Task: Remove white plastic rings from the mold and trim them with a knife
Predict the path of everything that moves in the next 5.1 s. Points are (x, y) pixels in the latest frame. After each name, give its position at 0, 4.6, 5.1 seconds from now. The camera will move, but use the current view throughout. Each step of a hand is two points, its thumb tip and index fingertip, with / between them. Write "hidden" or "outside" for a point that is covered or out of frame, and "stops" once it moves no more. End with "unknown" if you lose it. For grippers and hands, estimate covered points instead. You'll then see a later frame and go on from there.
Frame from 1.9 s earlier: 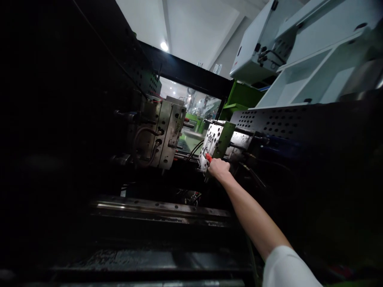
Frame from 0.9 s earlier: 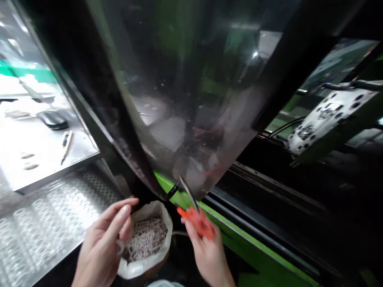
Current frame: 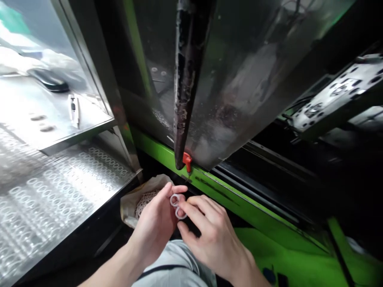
right hand: (184, 218)/(175, 204) (273, 88)/(275, 77) (280, 84)/(285, 69)

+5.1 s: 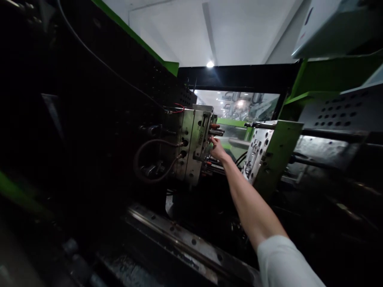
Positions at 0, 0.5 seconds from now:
right hand: (209, 150)/(209, 138) outside

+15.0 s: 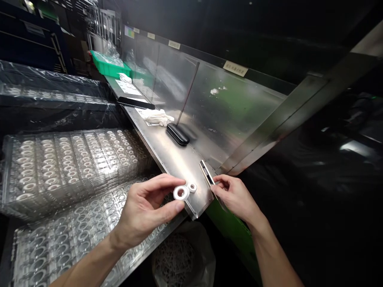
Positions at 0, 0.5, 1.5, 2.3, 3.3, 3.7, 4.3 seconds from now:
utility knife: (209, 179) (210, 179) (240, 237) (242, 253) (235, 257) (217, 189) (199, 168)
white plastic ring: (181, 193) (183, 168) stops
white plastic ring: (192, 187) (192, 187) (209, 217) (209, 230) (207, 242) (171, 220) (146, 234)
left hand: (185, 201)/(187, 183) (189, 176)/(189, 163) (213, 226)/(209, 211) (215, 252)/(210, 225) (208, 262)/(216, 234) (178, 229)/(174, 215) (162, 247)/(143, 228)
right hand: (212, 187)/(210, 186) (212, 186)/(210, 184) (228, 246)/(234, 239) (221, 228)/(210, 233) (216, 234)/(209, 244) (206, 189)/(209, 183) (204, 162)/(206, 169)

